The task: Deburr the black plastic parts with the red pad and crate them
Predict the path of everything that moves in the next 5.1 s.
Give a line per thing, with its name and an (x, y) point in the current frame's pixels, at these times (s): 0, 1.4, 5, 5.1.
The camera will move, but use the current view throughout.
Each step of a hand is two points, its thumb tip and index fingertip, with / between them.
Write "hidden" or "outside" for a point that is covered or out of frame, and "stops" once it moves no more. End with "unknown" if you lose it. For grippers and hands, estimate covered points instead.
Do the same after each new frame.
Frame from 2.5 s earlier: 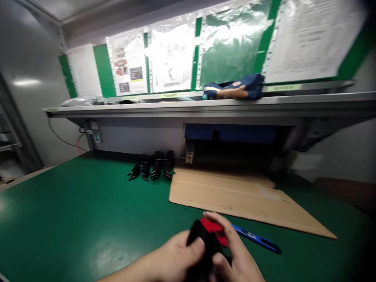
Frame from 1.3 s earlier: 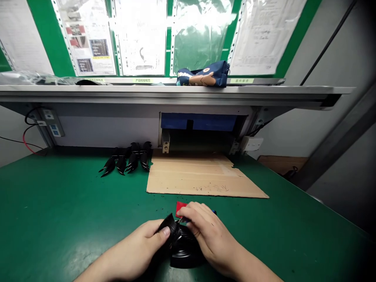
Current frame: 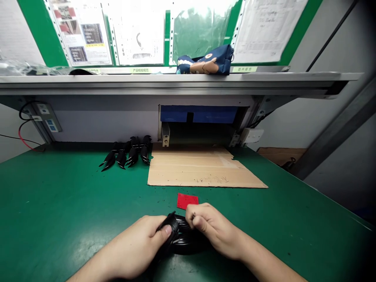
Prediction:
blue utility knife: (194, 215) (184, 212) outside (325, 242)
curved black plastic part: (189, 245) (189, 245) (202, 257) (199, 268)
left hand: (173, 223)/(176, 235) (173, 215)/(173, 230) (193, 266)/(199, 249) outside/(200, 261)
right hand: (194, 217)/(196, 230) (194, 220)/(199, 230) outside (331, 209)/(278, 211)

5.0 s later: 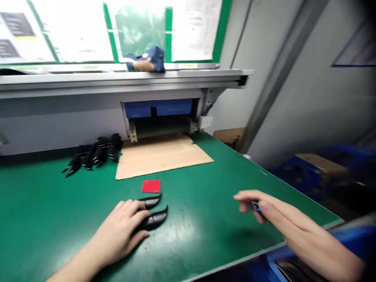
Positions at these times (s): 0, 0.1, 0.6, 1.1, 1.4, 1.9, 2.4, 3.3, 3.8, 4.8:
blue utility knife: (257, 208) (206, 182) (154, 173) (140, 182) (142, 182) (139, 192) (150, 178) (161, 181) (145, 189) (143, 179)
curved black plastic part: (153, 221) (149, 229) (136, 207) (112, 185) (111, 193) (115, 194) (116, 192) (118, 195) (113, 193) (108, 189)
curved black plastic part: (149, 201) (149, 201) (149, 201) (149, 201) (149, 201) (149, 201) (149, 201) (149, 201) (149, 201) (132, 195)
left hand: (144, 229)/(150, 216) (148, 239)/(150, 223) (136, 209)/(141, 210) (111, 189)/(118, 182) (117, 186)/(116, 181) (112, 184)/(119, 186) (114, 185)/(119, 186) (114, 189)/(119, 189) (112, 186)/(117, 186) (117, 186)/(123, 179)
right hand: (262, 205)/(244, 199) (207, 162)/(190, 172) (149, 172)/(148, 174) (121, 202)/(127, 187) (119, 200)/(130, 189) (132, 191)/(129, 195) (125, 195)/(133, 185) (133, 198)/(142, 194) (134, 192)/(145, 192) (129, 184)/(135, 177)

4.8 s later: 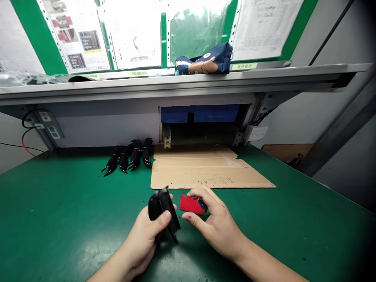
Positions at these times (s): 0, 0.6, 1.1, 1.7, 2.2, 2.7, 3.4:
blue utility knife: (201, 205) (208, 207) (215, 210) (188, 209) (191, 210) (218, 205) (202, 225)
curved black plastic part: (157, 208) (144, 207) (145, 211) (145, 211) (146, 211) (146, 214) (148, 210)
curved black plastic part: (169, 212) (165, 205) (168, 212) (168, 212) (170, 213) (170, 216) (168, 208)
left hand: (169, 208)/(171, 197) (162, 208)/(162, 194) (162, 215)/(162, 198) (160, 216)/(160, 199) (162, 218)/(161, 200) (163, 220)/(163, 202) (163, 207)/(162, 194)
right hand: (184, 209)/(187, 199) (184, 222)/(181, 209) (186, 228)/(190, 221) (190, 227)/(187, 219) (194, 230)/(187, 214) (189, 231)/(197, 222) (184, 219)/(184, 215)

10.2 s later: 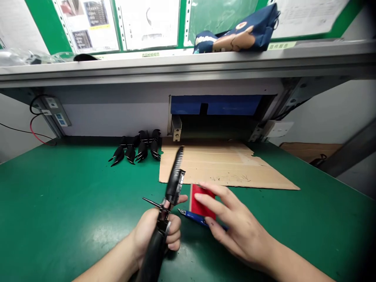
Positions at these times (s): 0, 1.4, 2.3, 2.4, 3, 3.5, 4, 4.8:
red pad: (203, 201) (195, 220) (215, 211) (222, 215) (236, 207) stops
black plastic sprue: (161, 207) (166, 214) (168, 217) (165, 213) (197, 279) outside (176, 197) (176, 199)
curved black plastic part: (175, 172) (187, 183) (189, 187) (186, 182) hidden hidden (164, 171) (184, 172)
curved black plastic part: (180, 183) (195, 192) (194, 198) (196, 205) (206, 257) outside (201, 203) (219, 251)
curved black plastic part: (154, 255) (149, 264) (155, 262) (153, 266) hidden hidden (200, 238) (167, 246)
left hand: (172, 199)/(183, 215) (181, 213)/(171, 237) (180, 211)/(195, 216) (177, 207)/(191, 207) (203, 265)/(182, 271) outside (179, 205)/(176, 215) (169, 195)/(167, 207)
right hand: (212, 210)/(199, 192) (204, 220)/(184, 210) (223, 205)/(200, 203) (221, 208)/(203, 209) (204, 258)/(202, 241) outside (208, 202)/(207, 192) (220, 268)/(212, 249)

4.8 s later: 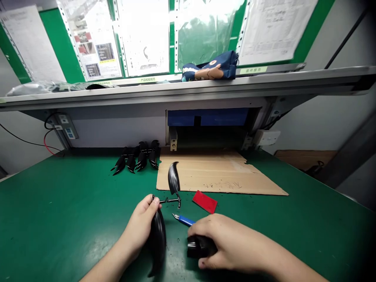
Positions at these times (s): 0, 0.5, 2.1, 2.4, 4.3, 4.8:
blue utility knife: (187, 221) (187, 221) (187, 221) hidden (189, 221) (218, 199)
black plastic sprue: (167, 201) (178, 237) (167, 219) (165, 216) hidden hidden
curved black plastic part: (174, 178) (195, 238) (191, 238) (188, 235) (162, 209) hidden
curved black plastic part: (201, 245) (180, 248) stops
curved black plastic part: (157, 241) hidden hidden hidden (153, 203) hidden
curved black plastic part: (199, 252) (182, 256) stops
left hand: (160, 198)/(159, 209) (174, 222)/(167, 237) (171, 222)/(174, 228) (169, 214)/(172, 219) (157, 199)/(157, 188) unknown
right hand: (204, 262)/(197, 245) (202, 229)/(189, 229) (180, 257)/(177, 236) (180, 246)/(176, 229) (188, 227)/(190, 217) (204, 206)/(201, 192)

